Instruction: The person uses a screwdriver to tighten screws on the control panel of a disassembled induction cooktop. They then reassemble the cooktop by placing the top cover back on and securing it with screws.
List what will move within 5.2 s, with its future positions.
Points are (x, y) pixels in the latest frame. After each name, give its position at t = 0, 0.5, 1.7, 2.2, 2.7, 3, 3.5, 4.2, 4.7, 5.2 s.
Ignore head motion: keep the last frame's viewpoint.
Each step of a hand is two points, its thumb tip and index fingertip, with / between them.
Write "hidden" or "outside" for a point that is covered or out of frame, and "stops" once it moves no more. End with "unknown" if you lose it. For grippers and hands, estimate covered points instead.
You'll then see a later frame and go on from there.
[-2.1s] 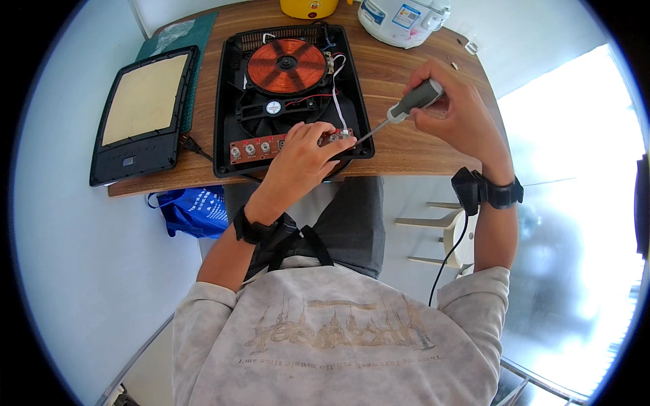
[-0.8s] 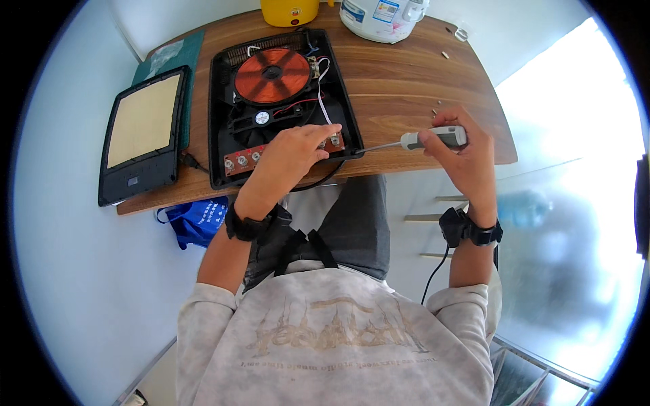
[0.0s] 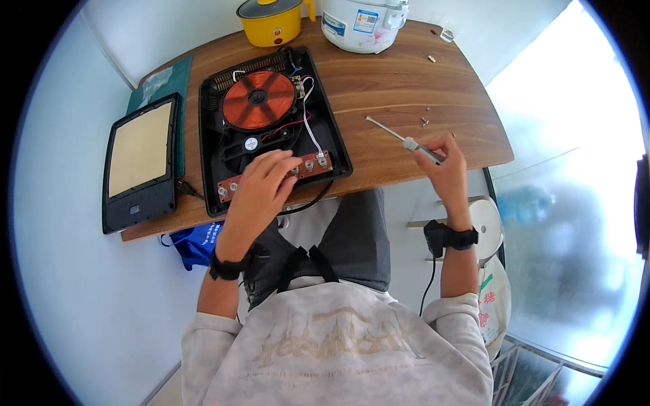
grey-handled screwdriver: (408, 143) (378, 130) (383, 130) stops
left hand: (291, 178)/(295, 160) (214, 194)/(209, 179) (229, 206)/(224, 188) (230, 206)/(226, 186) (233, 202)/(228, 181) (234, 201)/(227, 181) (238, 199)/(230, 179) stops
right hand: (418, 151)/(431, 148) (390, 141)/(401, 129) (420, 84)/(421, 79) (407, 75)/(406, 74) (403, 77)/(405, 76) (337, 100)/(332, 95) (232, 172)/(227, 170) (233, 178)/(227, 172) (229, 181)/(223, 172) (235, 183)/(236, 172)

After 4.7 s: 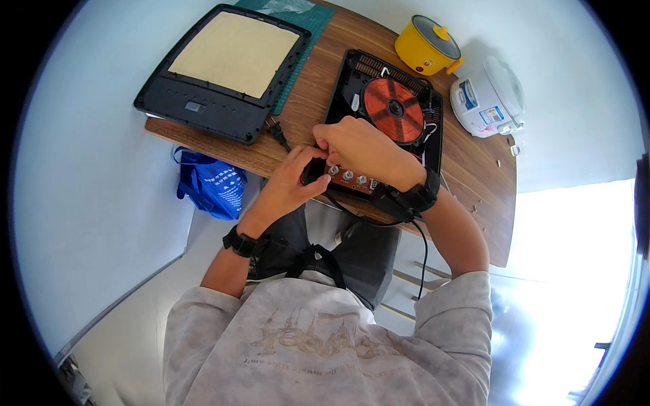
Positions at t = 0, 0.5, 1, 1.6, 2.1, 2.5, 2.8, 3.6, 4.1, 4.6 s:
grey-handled screwdriver: (451, 199) (451, 199) (451, 199) (451, 199) (449, 196) (470, 194) (432, 178) (390, 174) stops
right hand: (329, 159)/(331, 148) (330, 163)/(334, 154) (334, 161)/(335, 153) (475, 180)/(475, 173) (449, 213)/(458, 206) (470, 212)/(476, 208) (446, 201)/(455, 184) (411, 193)/(412, 173) stops

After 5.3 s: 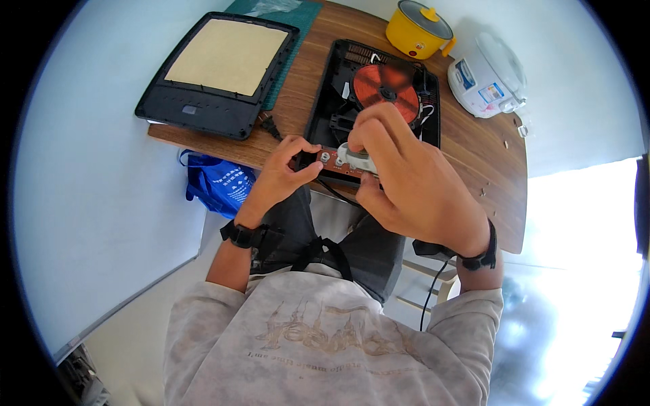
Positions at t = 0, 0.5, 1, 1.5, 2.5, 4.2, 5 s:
grey-handled screwdriver: (347, 155) (332, 124) (332, 120) (331, 122) (343, 122) (361, 123) (338, 119)
right hand: (366, 174)/(355, 149) (350, 124)/(323, 93) (351, 110)/(329, 91) (345, 117)/(331, 98) (316, 103)/(375, 98) (376, 122)/(380, 94) (347, 119)/(339, 97)

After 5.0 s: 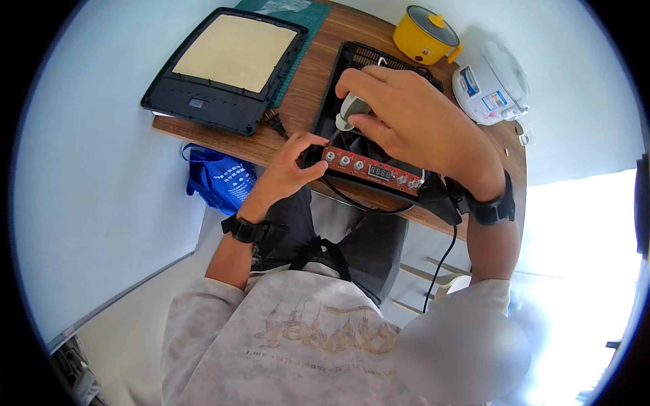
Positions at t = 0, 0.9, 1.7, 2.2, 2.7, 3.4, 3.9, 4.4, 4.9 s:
grey-handled screwdriver: (345, 119) (344, 117) (349, 119) (348, 115) (347, 126) (383, 133) (384, 125) stops
right hand: (354, 119)/(347, 97) (358, 111)/(346, 87) (344, 94)/(379, 91) (365, 108)/(357, 85) (339, 113)/(369, 94) (396, 138)/(394, 121) (401, 129)/(388, 115) stops

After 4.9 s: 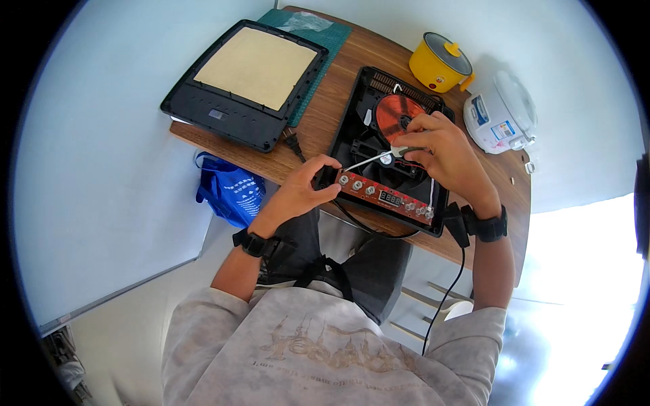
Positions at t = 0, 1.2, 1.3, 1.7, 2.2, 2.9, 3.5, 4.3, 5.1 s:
grey-handled screwdriver: (394, 151) (379, 172) (387, 171) (397, 156) (397, 155) (387, 180) (402, 157) (398, 154) (396, 156)
right hand: (412, 157)/(398, 144) (385, 173)/(399, 171) (395, 173)/(405, 171) (410, 160)/(403, 146) (411, 159)/(401, 147) (389, 179)/(408, 188) (416, 162)/(407, 148) (413, 159)/(401, 145) (410, 160)/(401, 149)

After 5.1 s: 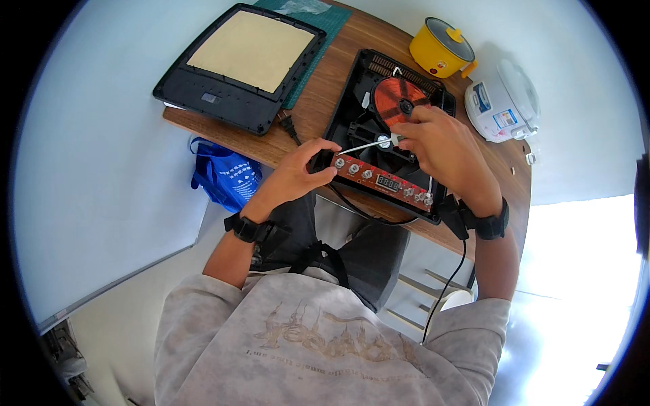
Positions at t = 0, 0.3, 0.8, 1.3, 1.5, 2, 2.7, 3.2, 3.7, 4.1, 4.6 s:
grey-handled screwdriver: (395, 139) (389, 157) (395, 164) (398, 144) (396, 143) (398, 142) (378, 156) (384, 170) (400, 164) (405, 156) (399, 158)
left hand: (334, 171)/(335, 150) (332, 172)/(334, 151) (332, 170)/(334, 149) (334, 172)/(336, 148) (334, 172)/(336, 149) (334, 171)/(336, 149) (334, 171)/(335, 150) (334, 171)/(336, 145) (333, 185)/(337, 144) stops
right hand: (410, 144)/(400, 132) (395, 167)/(400, 161) (402, 166)/(406, 163) (413, 149)/(403, 135) (411, 148)/(401, 134) (411, 147)/(401, 134) (393, 170)/(396, 163) (388, 170)/(404, 175) (407, 173)/(412, 158) (415, 171)/(412, 152) (413, 168)/(403, 149)

